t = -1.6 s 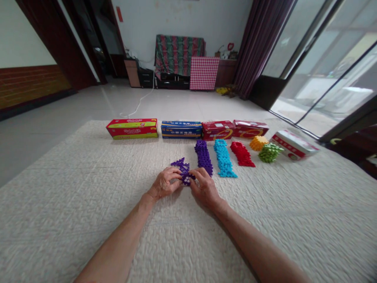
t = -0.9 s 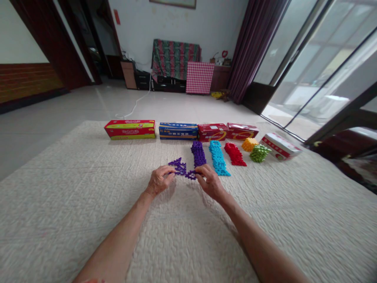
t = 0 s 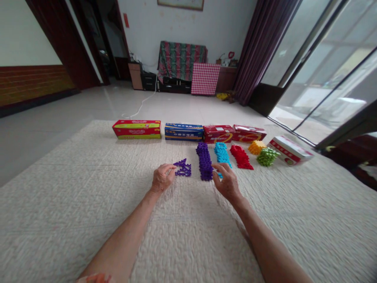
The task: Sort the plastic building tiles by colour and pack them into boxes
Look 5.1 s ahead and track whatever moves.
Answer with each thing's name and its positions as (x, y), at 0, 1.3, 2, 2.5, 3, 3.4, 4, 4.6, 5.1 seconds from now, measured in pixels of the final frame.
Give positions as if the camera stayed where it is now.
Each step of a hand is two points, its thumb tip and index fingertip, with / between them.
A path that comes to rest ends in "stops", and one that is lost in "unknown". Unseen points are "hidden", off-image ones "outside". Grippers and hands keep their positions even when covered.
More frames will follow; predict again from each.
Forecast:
purple triangular tile: hidden (180, 176) (178, 179) (180, 177) (180, 177) (179, 178) (175, 187) (174, 187) (171, 187)
purple triangular tile: hidden (180, 178) (178, 181) (180, 178) (180, 177) (179, 179) (174, 188) (173, 187) (171, 188)
purple triangular tile: (181, 164) (179, 173) (177, 177) (178, 175) (177, 175) (176, 174) (169, 167) stops
left hand: (173, 171)/(177, 170) (175, 182)/(181, 168) (176, 183)/(180, 173) (175, 177)/(180, 168) (175, 175)/(180, 171) (170, 172)/(177, 170) (165, 168)/(169, 162) (162, 167)/(166, 161) (160, 167)/(164, 161)
right hand: (213, 173)/(210, 166) (184, 182)/(180, 170) (185, 185)/(179, 174) (183, 182)/(180, 173) (185, 182)/(182, 171) (187, 184)/(180, 174) (183, 197)/(170, 184) (177, 194)/(169, 181) (174, 190)/(171, 189)

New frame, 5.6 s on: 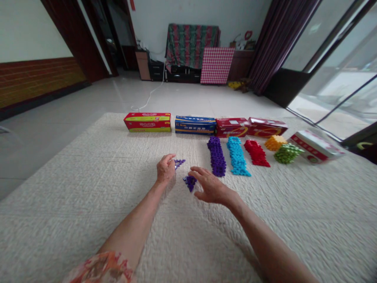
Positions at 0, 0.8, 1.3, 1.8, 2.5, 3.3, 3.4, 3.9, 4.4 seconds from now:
purple triangular tile: (190, 182) (209, 172) (219, 172) (223, 176) (223, 176) hidden hidden hidden hidden
purple triangular tile: (190, 185) (190, 185) (190, 185) (190, 185) (202, 183) (218, 176) (220, 178) (220, 178) hidden
purple triangular tile: (178, 164) (179, 163) (179, 163) (179, 164) (180, 162) (181, 164) (183, 164) (201, 184) (208, 183)
left hand: (172, 161)/(176, 156) (173, 161)/(177, 157) (173, 161)/(176, 157) (173, 160)/(176, 157) (174, 162)/(178, 158) (177, 164)/(182, 158) (180, 165)/(182, 157) (202, 182)/(201, 170) (201, 181)/(200, 171)
right hand: (197, 192)/(188, 176) (211, 176)/(207, 166) (223, 176)/(220, 165) (201, 187)/(189, 179) (207, 185)/(199, 176) (224, 182)/(221, 169) (222, 183)/(218, 172) (208, 191)/(202, 185) (213, 186)/(209, 179)

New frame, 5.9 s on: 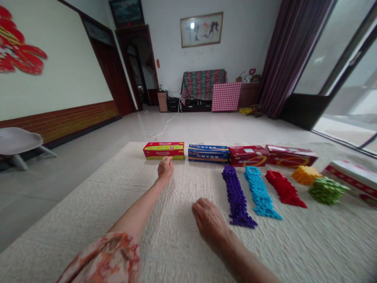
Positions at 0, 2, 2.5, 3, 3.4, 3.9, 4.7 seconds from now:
red and lime-green cardboard box: (164, 151) (182, 201) (183, 201) (186, 203) (186, 203) (187, 198) (188, 195)
left hand: (170, 163)/(173, 158) (182, 217)/(187, 214) (180, 221)/(187, 219) (186, 222)/(192, 219) (189, 224)/(195, 219) (184, 212)/(187, 211) (182, 203)/(187, 201)
right hand: (198, 210)/(196, 216) (204, 207)/(198, 198) (208, 178)/(204, 173) (211, 165)/(211, 167) (211, 159)/(212, 159) (211, 156)/(211, 156) (212, 174)/(214, 183)

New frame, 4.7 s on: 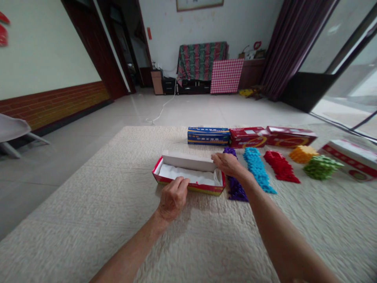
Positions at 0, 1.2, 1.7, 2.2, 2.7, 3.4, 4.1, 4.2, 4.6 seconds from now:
red and lime-green cardboard box: (189, 175) (193, 168) stops
bunch of purple triangular tiles: (238, 196) (238, 196) (238, 196) (238, 196) (238, 195) (240, 204) (242, 211) stops
left hand: (184, 183)/(189, 181) (168, 159)/(173, 154) stops
right hand: (213, 156)/(215, 164) (211, 153)/(208, 155) (223, 150)/(219, 148) (246, 179)/(243, 180) (247, 195)/(247, 192) (247, 209)/(248, 207) (240, 184)/(236, 177) (240, 185)/(236, 178) (243, 186)/(240, 183)

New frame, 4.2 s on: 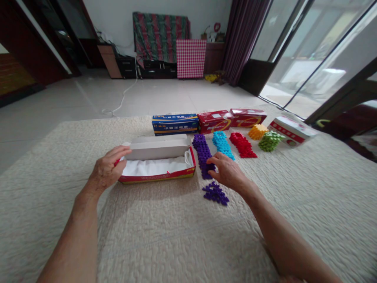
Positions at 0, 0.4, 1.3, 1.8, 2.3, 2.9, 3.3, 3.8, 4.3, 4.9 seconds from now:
purple square window tile: hidden hidden hidden (200, 173) (145, 163) (142, 169) stops
left hand: (125, 161)/(132, 153) (126, 160)/(132, 153) (126, 161)/(132, 151) (121, 161)/(129, 151) (118, 160)/(131, 152) (127, 153)/(141, 149) stops
right hand: (211, 172)/(207, 165) (214, 172)/(211, 169) (201, 194)/(196, 182) (205, 181)/(193, 165) (151, 166)/(144, 161) (155, 160)/(148, 155) (207, 157)/(203, 155) (216, 162)/(212, 160) (209, 176)/(207, 163) (209, 176)/(208, 165)

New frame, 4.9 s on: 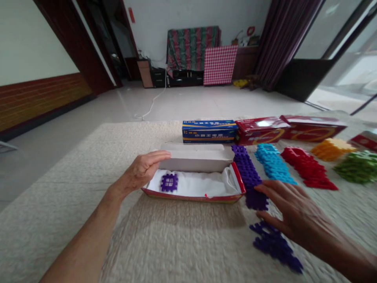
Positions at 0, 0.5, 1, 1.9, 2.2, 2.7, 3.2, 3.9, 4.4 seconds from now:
solid purple square tile: (256, 199) (258, 204) (231, 194) (190, 180) (188, 185) stops
purple square frame tile: hidden hidden hidden hidden hidden (257, 196) (256, 195) (263, 172) (212, 182)

